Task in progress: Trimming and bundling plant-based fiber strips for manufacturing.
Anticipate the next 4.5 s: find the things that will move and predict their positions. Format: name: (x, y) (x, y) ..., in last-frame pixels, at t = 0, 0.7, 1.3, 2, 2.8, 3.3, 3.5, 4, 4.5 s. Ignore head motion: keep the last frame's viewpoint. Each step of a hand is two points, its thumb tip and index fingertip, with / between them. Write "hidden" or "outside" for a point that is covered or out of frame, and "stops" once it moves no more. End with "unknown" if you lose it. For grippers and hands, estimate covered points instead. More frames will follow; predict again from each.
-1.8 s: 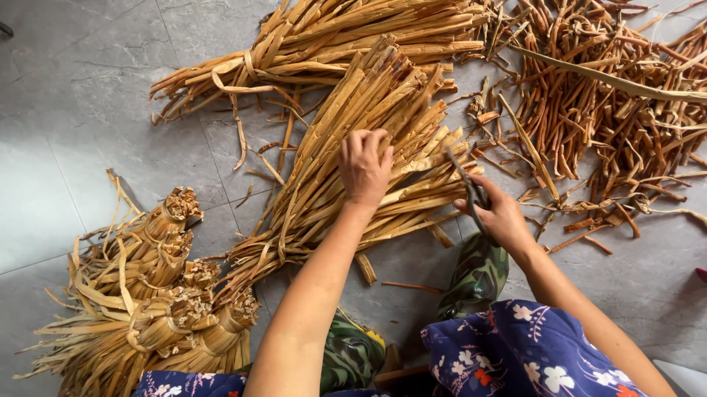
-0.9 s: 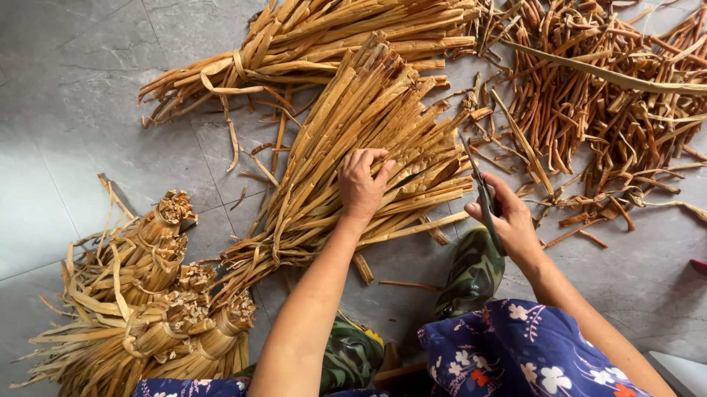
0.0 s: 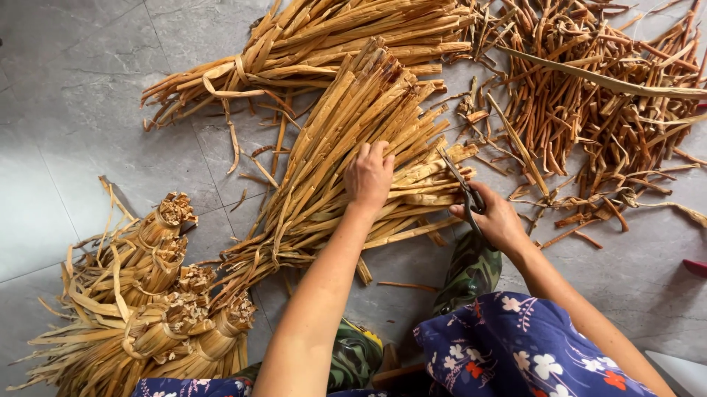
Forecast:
metal scissors with dark handles: (464, 186) (474, 179) (446, 179) (448, 182) (474, 172) (445, 181) (445, 182) (462, 181) (487, 176)
left hand: (393, 157)/(387, 149) (399, 176)/(393, 175) (376, 169)/(375, 157) (364, 162)/(351, 149) (376, 165)/(373, 166) (383, 149)/(376, 142) (384, 154)/(373, 144) (389, 172)/(381, 163) (406, 189)/(400, 180)
right hand: (450, 211)/(466, 186) (463, 194)/(471, 171) (452, 202)/(453, 168) (450, 205)/(451, 172) (462, 187)/(468, 163) (443, 200)/(448, 175) (443, 204)/(451, 179) (451, 200)/(459, 169) (462, 196)/(486, 164)

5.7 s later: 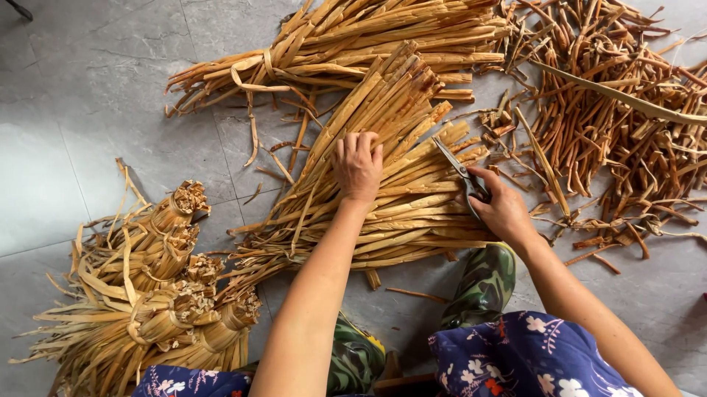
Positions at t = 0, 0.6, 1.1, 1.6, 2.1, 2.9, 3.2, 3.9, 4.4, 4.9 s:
metal scissors with dark handles: (465, 175) (459, 179) (470, 179) (487, 183) (474, 170) (453, 173) (458, 179) (464, 182) (462, 183) (453, 173)
left hand: (380, 146)/(372, 138) (379, 130)/(375, 126) (389, 140)/(385, 143) (417, 159)/(408, 162) (389, 144)/(383, 142) (392, 142)/(389, 138) (386, 146)/(382, 138) (395, 156)/(394, 152) (396, 162)/(395, 156) (398, 145)/(399, 138)
right hand: (467, 198)/(472, 167) (463, 201)/(464, 171) (459, 201)/(471, 171) (471, 198)/(483, 169) (461, 194)/(476, 162) (454, 196)/(455, 159) (462, 205)/(461, 169) (453, 203)/(466, 170) (455, 198)/(463, 173) (453, 192)/(455, 157)

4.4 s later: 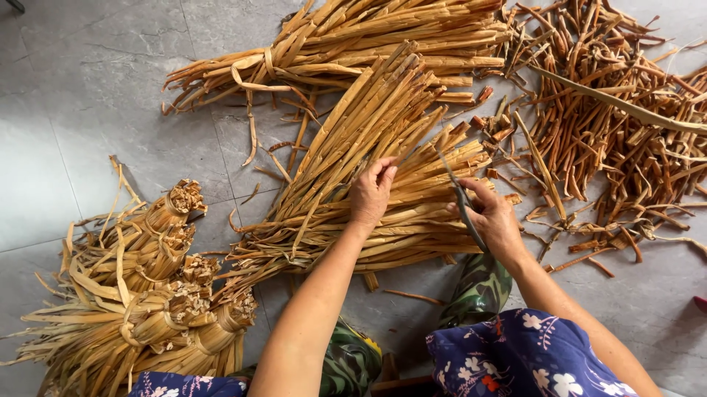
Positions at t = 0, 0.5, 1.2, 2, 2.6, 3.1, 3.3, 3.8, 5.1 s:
metal scissors with dark handles: (458, 191) (450, 180) (452, 187) (476, 173) (494, 178) (462, 180) (441, 182) (446, 185) (475, 178)
left hand: (393, 168)/(392, 162) (396, 151)/(397, 144) (400, 159)/(390, 150) (401, 161)/(401, 161) (401, 163)/(402, 163) (408, 172)/(403, 171) (409, 172)/(398, 160) (379, 142)/(372, 133) (404, 170)/(404, 165)
right hand: (452, 206)/(460, 181) (450, 200)/(452, 165) (456, 206)/(455, 176) (466, 189)/(474, 164) (481, 193)/(489, 168) (450, 200)/(464, 157) (446, 201)/(444, 162) (452, 208)/(446, 168) (461, 193)/(468, 172)

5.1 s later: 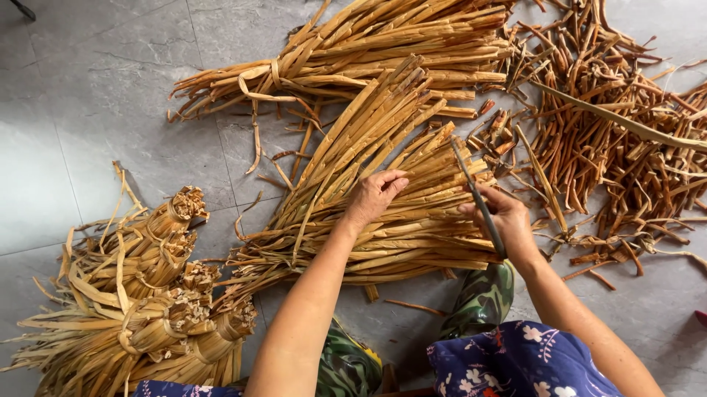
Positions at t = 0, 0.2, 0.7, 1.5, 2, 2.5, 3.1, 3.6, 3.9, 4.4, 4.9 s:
metal scissors with dark handles: (475, 192) (479, 183) (443, 194) (475, 182) (479, 191) (452, 185) (518, 192) (488, 186) (475, 175) (481, 173) (569, 204)
bundle of dried fiber strips: (370, 195) (369, 195) (367, 205) (371, 201) (372, 202) (367, 208) (372, 217) (374, 212) stops
left hand: (405, 183)/(405, 178) (409, 190)/(406, 185) (371, 155)/(353, 128) (381, 172)/(382, 169) (392, 182)/(391, 176) (387, 157)/(356, 130) (391, 194)/(381, 170) (399, 166)/(387, 141) (396, 156)/(369, 132) (404, 185)/(378, 132) (395, 200)/(371, 133)
right hand: (462, 207)/(469, 186) (457, 200)/(474, 171) (446, 222)/(450, 188) (464, 208)/(474, 171) (470, 208)/(476, 181) (456, 211)/(457, 173) (503, 200)/(513, 170) (475, 188)/(478, 159) (472, 170)/(473, 145) (482, 176)/(481, 148) (496, 264)/(495, 256)

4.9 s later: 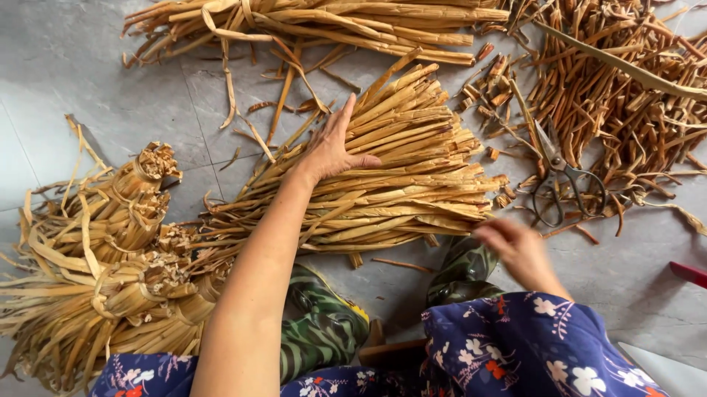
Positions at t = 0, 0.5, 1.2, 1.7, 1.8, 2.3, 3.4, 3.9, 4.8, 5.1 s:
bundle of dried fiber strips: (360, 179) (351, 166) (345, 168) (350, 169) (351, 169) (345, 168) (339, 179) (350, 182) (374, 198) (360, 191)
single dried fiber strip: (431, 240) (431, 240) (431, 240) (431, 240) (431, 240) (431, 240) (418, 189) (416, 207) (399, 171) (389, 171)
left hand: (379, 166)/(353, 91) (383, 189)/(355, 101) (381, 181)/(349, 97) (388, 174)/(349, 91) (390, 176)/(354, 89) (400, 173)/(370, 103) (403, 176)/(377, 112) (374, 134)/(352, 94) (394, 157)/(397, 152) (391, 143)/(392, 144)
right hand: (482, 231)/(481, 223) (449, 167)/(450, 165) (450, 67)/(451, 40) (449, 205)/(442, 212) (437, 183)/(430, 189) (430, 176)/(428, 172) (441, 202)/(448, 192) (451, 220)/(438, 205) (393, 138)/(398, 135) (391, 157)/(386, 115)

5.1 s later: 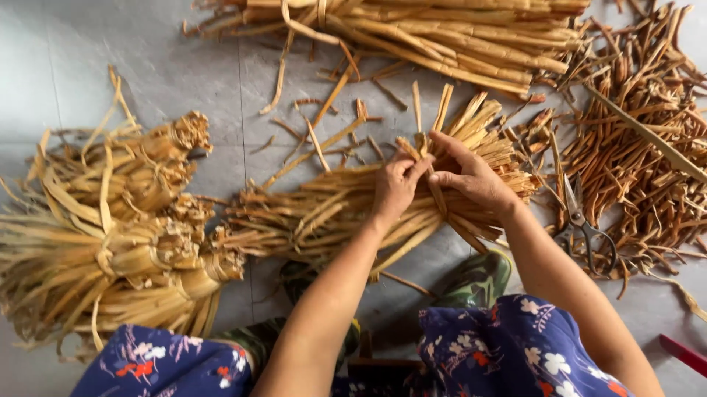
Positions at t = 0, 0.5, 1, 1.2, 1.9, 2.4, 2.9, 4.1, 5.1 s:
bundle of dried fiber strips: (389, 201) (391, 185) (392, 196) (395, 198) outside outside outside outside outside
single dried fiber strip: (433, 185) (442, 168) (435, 195) (432, 233) hidden hidden hidden hidden hidden
left hand: (429, 161)/(429, 162) (449, 183)/(428, 153) (434, 180)/(427, 174) (441, 169)/(434, 166) outside/(299, 396) (344, 383)/(304, 333) (319, 372)/(313, 340) outside outside
right hand: (429, 174)/(432, 134) (431, 176)/(428, 165) (434, 175)/(432, 158) (446, 168)/(446, 125) outside outside/(224, 344) outside/(456, 381) outside/(381, 363) outside

